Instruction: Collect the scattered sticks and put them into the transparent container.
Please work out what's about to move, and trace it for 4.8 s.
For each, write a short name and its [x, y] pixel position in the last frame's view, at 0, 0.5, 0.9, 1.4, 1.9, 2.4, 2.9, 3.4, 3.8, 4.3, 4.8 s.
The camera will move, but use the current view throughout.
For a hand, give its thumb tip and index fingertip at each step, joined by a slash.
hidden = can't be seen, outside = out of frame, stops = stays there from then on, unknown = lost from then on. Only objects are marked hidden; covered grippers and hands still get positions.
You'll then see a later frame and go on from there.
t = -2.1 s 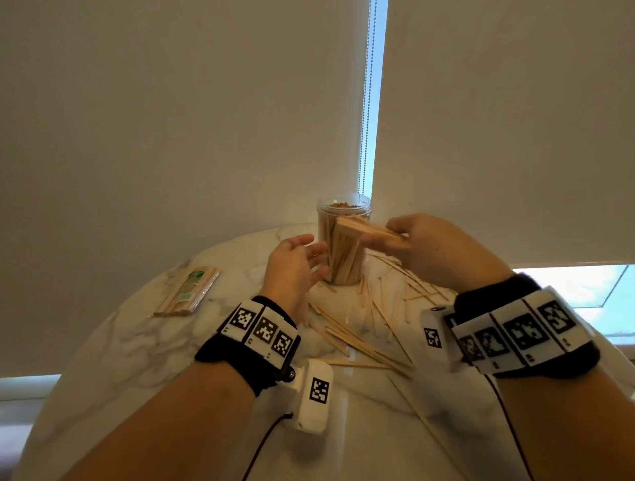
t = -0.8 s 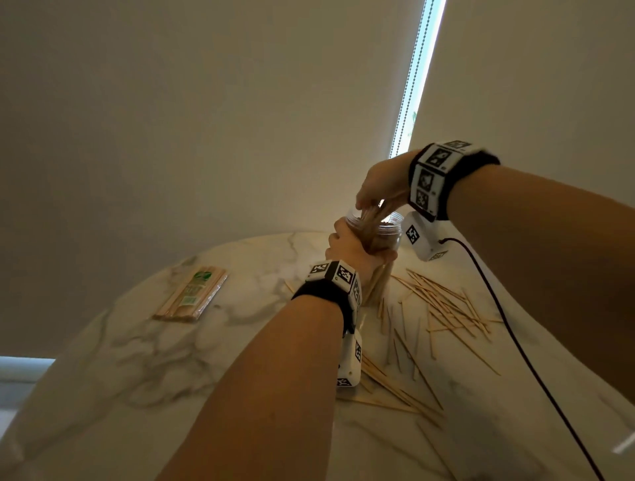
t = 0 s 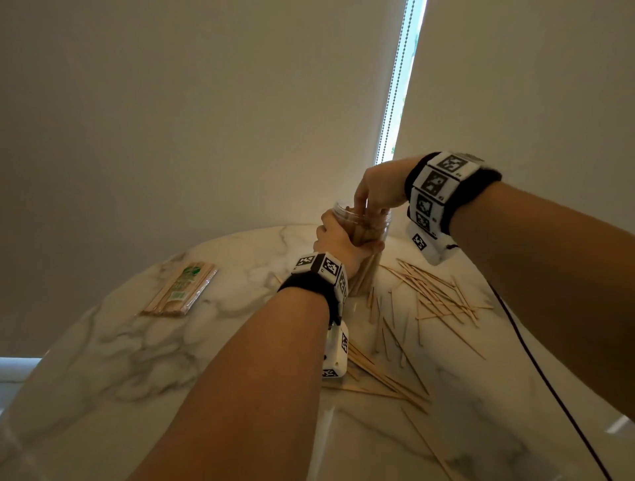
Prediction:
bunch of wooden sticks: [380, 373] [380, 373] [380, 373] [380, 373] [346, 370] [364, 374] [376, 391] [384, 403] [430, 399] outside outside
left hand: [380, 244]/[333, 215] [380, 244]/[331, 215] [386, 246]/[335, 216] [330, 270]/[318, 274] [321, 301]/[296, 305] [292, 323]/[290, 312] [274, 356]/[270, 347] [272, 371]/[273, 350] [279, 384]/[267, 371] [345, 303]/[354, 359] [267, 467]/[266, 434]
right hand: [370, 214]/[360, 215] [346, 208]/[347, 209] [381, 221]/[378, 211] [351, 211]/[355, 212] [352, 393]/[370, 373] [379, 379]/[385, 372] [397, 391]/[403, 382] [410, 417]/[415, 407] [431, 382]/[429, 381] [339, 388]/[329, 426] [426, 478]/[447, 467]

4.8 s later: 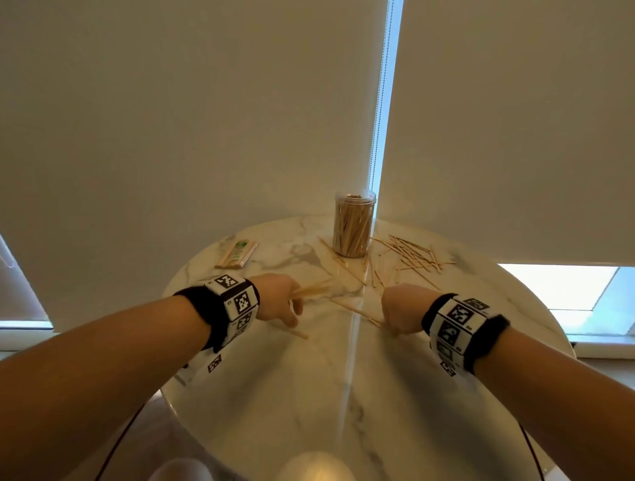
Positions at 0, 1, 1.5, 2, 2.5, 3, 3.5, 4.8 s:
bunch of wooden sticks: [310, 292] [342, 268] hidden hidden hidden [349, 247] [365, 264] [363, 249]
left hand: [299, 323]/[297, 313] [349, 242]/[351, 271] unknown
right hand: [385, 332]/[397, 328] [346, 277]/[345, 284] [375, 264]/[390, 270] [359, 264]/[377, 260] [378, 268]/[383, 268] [388, 286]/[396, 286] [395, 290]/[394, 290] [371, 271]/[369, 271]

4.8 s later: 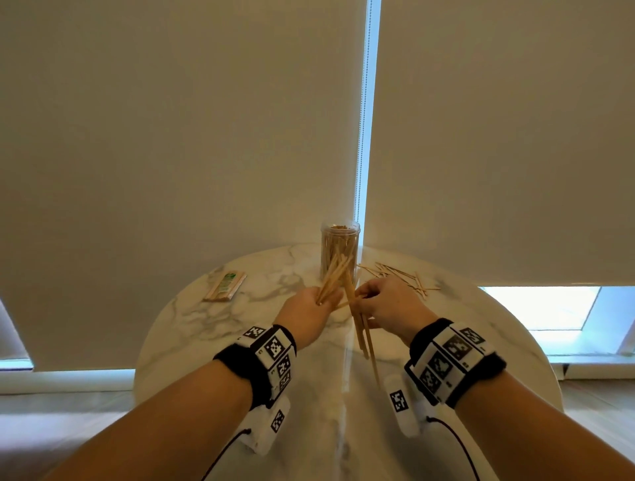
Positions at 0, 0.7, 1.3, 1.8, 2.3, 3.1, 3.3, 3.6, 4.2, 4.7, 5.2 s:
bunch of wooden sticks: [339, 286] [324, 290] [279, 299] [293, 304] [323, 302] [342, 338] [337, 333] [336, 323] [334, 307] [340, 308] [344, 302]
left hand: [342, 289]/[334, 306] [326, 284]/[341, 292] [294, 267]/[296, 292] [302, 282]/[308, 302] [330, 308]/[341, 313] [374, 355]/[367, 339] [359, 355]/[355, 343] [362, 357]/[352, 328] [318, 266]/[342, 285] [325, 271]/[332, 294] [339, 268]/[330, 303]
right hand: [354, 302]/[352, 302] [338, 298]/[339, 299] [347, 425]/[339, 414] [350, 402]/[343, 392] [337, 303]/[340, 301] [329, 305]/[358, 328] [326, 306]/[347, 331] [328, 309]/[356, 328] [357, 288]/[365, 320] [365, 293]/[373, 319] [348, 276]/[365, 312]

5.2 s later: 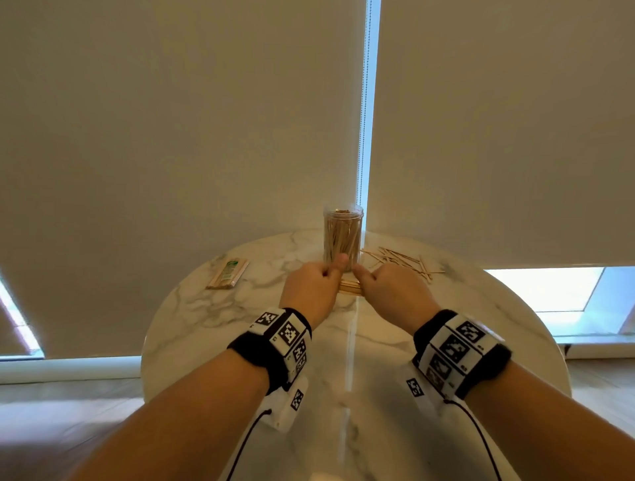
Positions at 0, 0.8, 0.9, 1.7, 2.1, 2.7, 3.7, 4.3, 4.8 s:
bunch of wooden sticks: [350, 287] [350, 193] [344, 201] [339, 213] [340, 210] [340, 213] hidden hidden hidden
bunch of wooden sticks: [401, 262] [401, 262] [401, 262] [401, 262] [401, 262] [401, 262] [401, 262] [390, 258] [388, 276]
left hand: [345, 252]/[336, 288] [349, 229]/[316, 210] [358, 222]/[315, 200] [356, 229]/[328, 205] [356, 229]/[328, 205] [356, 230]/[327, 206] [359, 235]/[339, 231] [373, 271]/[367, 276] [363, 281]/[359, 279]
right hand: [354, 260]/[372, 296] [363, 171]/[372, 179] [352, 179]/[361, 184] [330, 203]/[340, 201] [338, 203]/[339, 204] [341, 207]/[337, 207] [382, 217]/[385, 225] [391, 272]/[407, 266] [405, 290]/[410, 288]

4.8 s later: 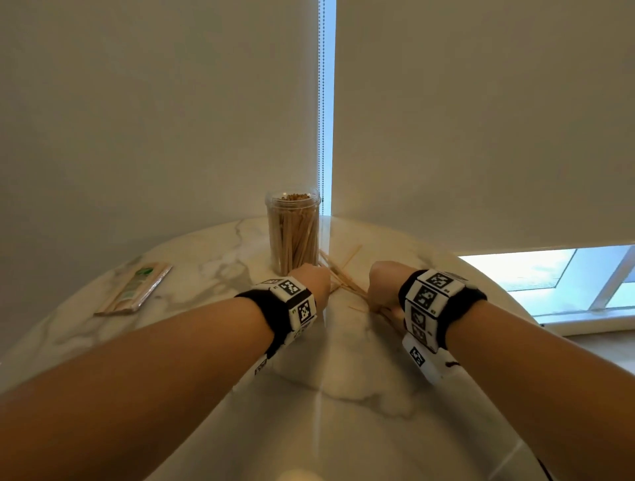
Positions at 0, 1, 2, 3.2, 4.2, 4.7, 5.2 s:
bunch of wooden sticks: [352, 286] [268, 335] [246, 343] [237, 308] [292, 186] [287, 205] [281, 195]
left hand: [319, 292]/[315, 288] [271, 278]/[289, 306] [319, 362]/[299, 361] [210, 242]/[247, 272] [311, 212]/[262, 176] [305, 219]/[271, 183] [311, 216]/[271, 185]
right hand: [375, 302]/[382, 301] [268, 323]/[262, 325] [253, 298]/[279, 308] [267, 289]/[264, 319] [297, 165]/[308, 159] [289, 195]/[290, 193] [283, 189]/[280, 186]

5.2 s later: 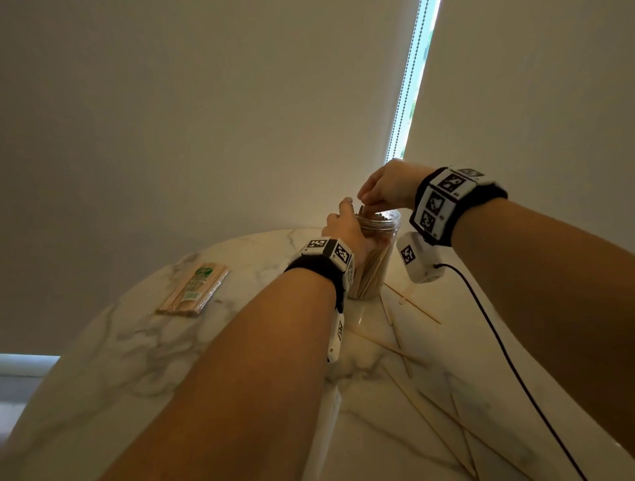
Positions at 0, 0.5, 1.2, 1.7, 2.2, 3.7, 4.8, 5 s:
small bunch of wooden sticks: [419, 387] [419, 387] [419, 387] [419, 387] [430, 392] [452, 431] [387, 432] [369, 422]
left hand: [390, 239]/[346, 201] [384, 243]/[346, 200] [382, 274]/[350, 259] [385, 346]/[379, 336] [371, 345]/[357, 328] [361, 402]/[378, 421] [368, 379]/[409, 403] [371, 354]/[396, 392]
right hand: [365, 207]/[361, 203] [360, 211]/[357, 212] [420, 268]/[422, 272] [383, 307]/[400, 305] [426, 344]/[441, 350] [459, 455]/[465, 438] [390, 416]/[392, 431] [380, 416]/[375, 434]

